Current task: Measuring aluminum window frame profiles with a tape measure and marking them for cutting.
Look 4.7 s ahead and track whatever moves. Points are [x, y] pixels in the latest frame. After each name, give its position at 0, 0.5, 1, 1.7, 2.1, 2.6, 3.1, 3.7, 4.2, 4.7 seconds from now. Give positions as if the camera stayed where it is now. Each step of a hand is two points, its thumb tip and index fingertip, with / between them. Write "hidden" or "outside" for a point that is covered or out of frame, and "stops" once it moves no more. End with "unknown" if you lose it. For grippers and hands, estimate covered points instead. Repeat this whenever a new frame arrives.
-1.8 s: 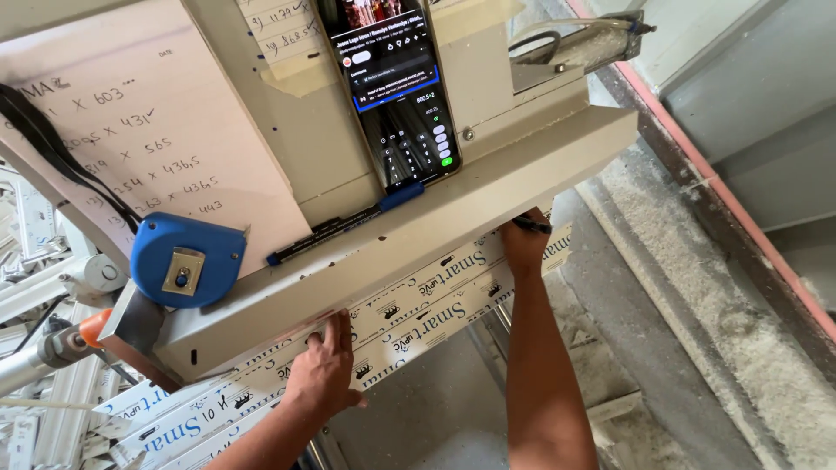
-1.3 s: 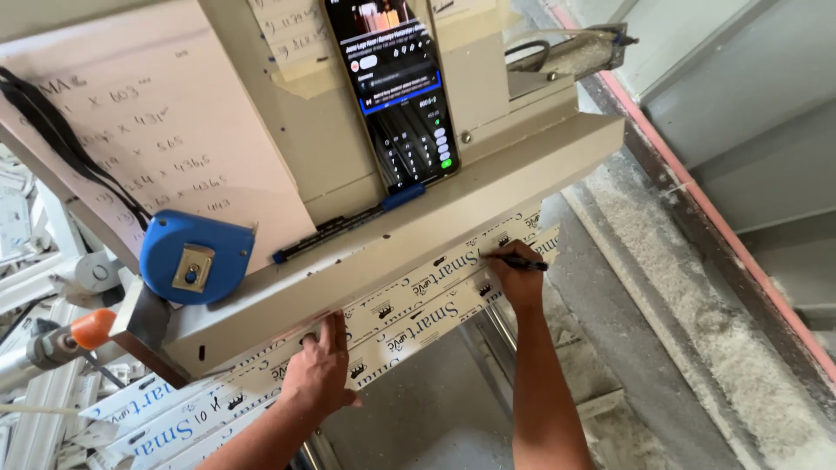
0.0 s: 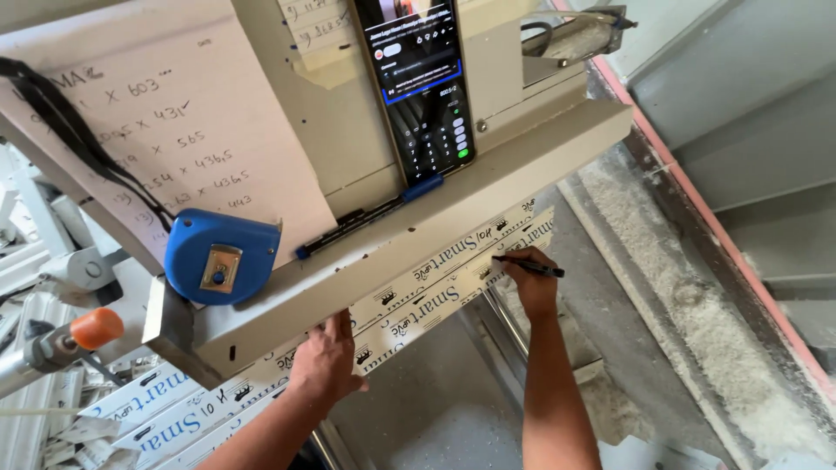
black marker pen: [530, 265] [541, 258] [549, 258] [483, 375] [529, 304] [529, 285] [512, 320] [189, 444] outside [195, 461]
left hand: [366, 393]/[336, 302] [367, 390]/[336, 303] [367, 391]/[337, 306] [281, 460]/[277, 383] unknown
right hand: [509, 264]/[511, 258] [514, 257]/[516, 252] [522, 259]/[524, 255] [468, 353]/[472, 356] [513, 291]/[514, 286] [509, 273]/[509, 268] [497, 305]/[495, 302] outside outside [207, 420]/[200, 443]

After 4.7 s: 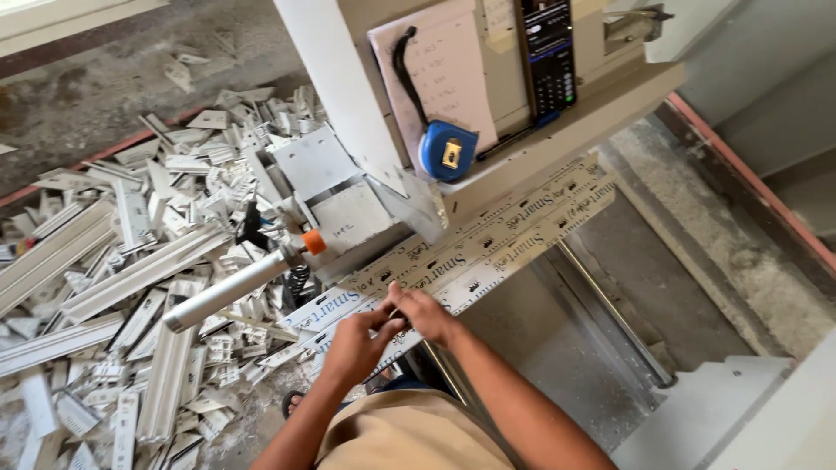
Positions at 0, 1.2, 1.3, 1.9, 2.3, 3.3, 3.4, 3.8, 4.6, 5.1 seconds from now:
black marker pen: [388, 313] hidden hidden [333, 318] [321, 319] hidden hidden hidden [412, 412] hidden
stack of white printed frame profiles: [470, 275] [492, 276] [487, 273] [470, 259] [471, 250] [445, 239] [456, 244] [534, 309] [565, 382] [562, 366]
left hand: [402, 324]/[398, 322] [365, 396]/[337, 361] [360, 389]/[332, 355] [355, 364]/[315, 329] [338, 367]/[303, 329] [321, 345]/[287, 307] [325, 360]/[294, 320] [405, 386]/[384, 352] [417, 438]/[402, 413] [354, 396]/[347, 364]
right hand: [395, 284]/[381, 313] [505, 278]/[504, 274] [504, 272]/[502, 269] [482, 244]/[477, 242] [487, 244]/[478, 237] [470, 217]/[456, 214] [478, 230]/[469, 221] [571, 297]/[560, 286] [548, 402]/[533, 393] [536, 342]/[559, 342]

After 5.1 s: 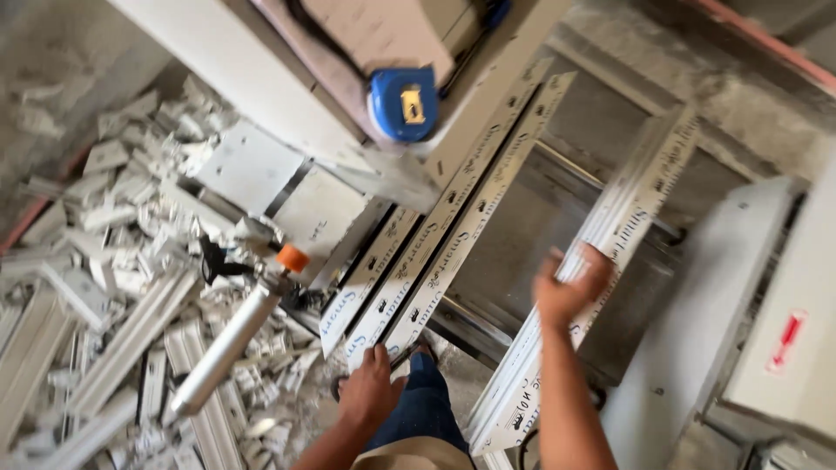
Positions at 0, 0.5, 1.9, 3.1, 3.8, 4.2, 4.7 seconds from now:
black marker pen: hidden hidden [436, 350] [502, 384] [500, 403] [446, 366] [400, 362]
stack of white printed frame profiles: [594, 281] [594, 281] [638, 301] [651, 313] [622, 321] [600, 228] [600, 228]
white printed frame profile: [470, 225] [487, 216] [488, 219] [466, 232] stops
left hand: [405, 376]/[383, 350] [385, 369]/[381, 356] [424, 360]/[424, 343] [504, 406]/[503, 399] [504, 421]/[498, 432] [453, 386]/[452, 390] [356, 364]/[339, 355]
right hand: [555, 252]/[579, 244] [446, 245]/[496, 244] [573, 308]/[597, 259] [554, 444]/[538, 406] [557, 432]/[532, 406] [554, 433]/[523, 386] [438, 225]/[450, 213]

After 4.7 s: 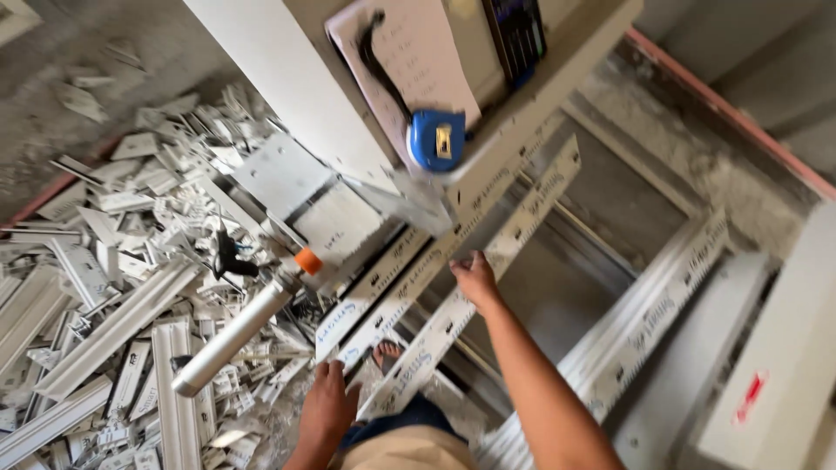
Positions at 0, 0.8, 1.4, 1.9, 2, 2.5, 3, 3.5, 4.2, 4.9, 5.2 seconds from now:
black marker pen: [397, 388] [329, 370] [320, 365] [312, 347] [319, 348] [312, 348] [346, 362] [388, 379] [404, 299] [399, 300] [411, 294]
white printed frame profile: [438, 255] [430, 275] [435, 265] stops
white printed frame profile: [398, 258] [398, 258] [407, 239] [401, 264] [406, 266] [432, 257] [422, 252] stops
left hand: [357, 382]/[342, 371] [354, 381]/[326, 378] [332, 372]/[315, 375] [328, 355]/[318, 351] [330, 350]/[317, 351] [328, 354]/[324, 363] [315, 375]/[325, 383] [377, 401]/[384, 417] [323, 362]/[304, 370] [324, 368]/[306, 371] [318, 373]/[300, 377]
right hand: [452, 264]/[463, 255] [431, 243]/[454, 219] [405, 208]/[417, 187] [406, 229]/[410, 219] [402, 242]/[411, 219] [419, 256]/[423, 211] [427, 292]/[490, 272] [352, 380]/[334, 403] [382, 309]/[386, 300] [380, 303]/[382, 295] [388, 297]/[391, 292]

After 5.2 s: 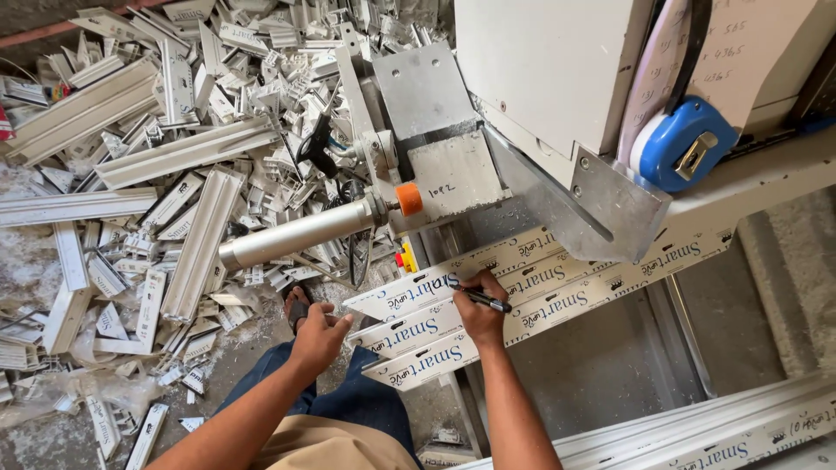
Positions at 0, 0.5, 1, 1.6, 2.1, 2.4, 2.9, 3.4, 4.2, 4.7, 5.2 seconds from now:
black marker pen: [482, 299] [472, 335] [448, 342] [467, 343] [472, 338] [485, 370] [483, 368] [492, 366] [541, 351] [685, 329] [723, 221]
left hand: [349, 317]/[329, 308] [363, 332]/[342, 323] [362, 336]/[353, 337] [363, 339]/[352, 336] [374, 349]/[353, 358] [377, 368]/[365, 368] [376, 370]/[362, 372] [376, 369]/[363, 371] [425, 385]/[400, 374] [619, 320]/[602, 244] [638, 313]/[603, 250]
right hand: [458, 288]/[464, 285] [449, 325]/[455, 322] [429, 337]/[436, 331] [441, 337]/[447, 331] [453, 332]/[459, 329] [461, 361]/[467, 358] [462, 362]/[467, 359] [469, 359]/[474, 356] [517, 341]/[524, 334] [667, 302]/[673, 304] [688, 212]/[695, 205]

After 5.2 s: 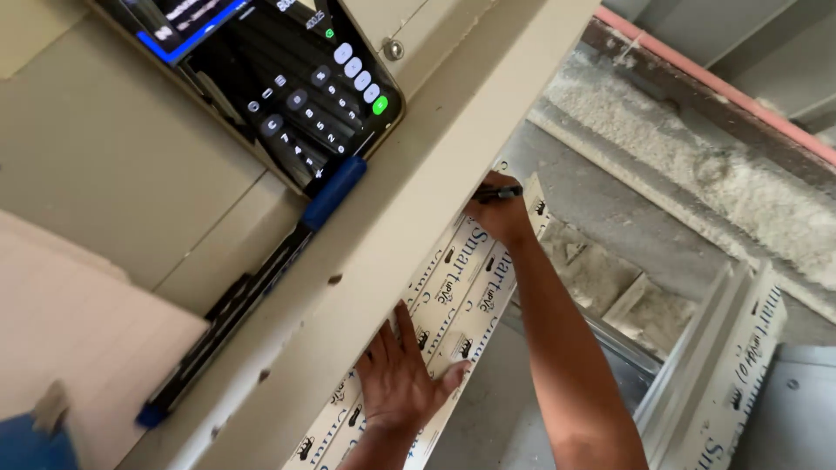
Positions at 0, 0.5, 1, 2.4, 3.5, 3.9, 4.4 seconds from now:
black marker pen: [496, 193] [505, 193] [506, 186] [540, 211] [575, 235] [575, 221] [518, 382]
left hand: [463, 362]/[394, 310] [461, 358]/[398, 307] [462, 357]/[397, 306] [448, 356]/[388, 302] [446, 353]/[388, 301] [446, 354]/[388, 302] [425, 372]/[373, 312]
right hand: [460, 204]/[462, 193] [464, 195]/[464, 181] [472, 187]/[473, 175] [507, 216]/[509, 211] [533, 238]/[535, 231] [536, 229]/[536, 220] [510, 363]/[511, 362]

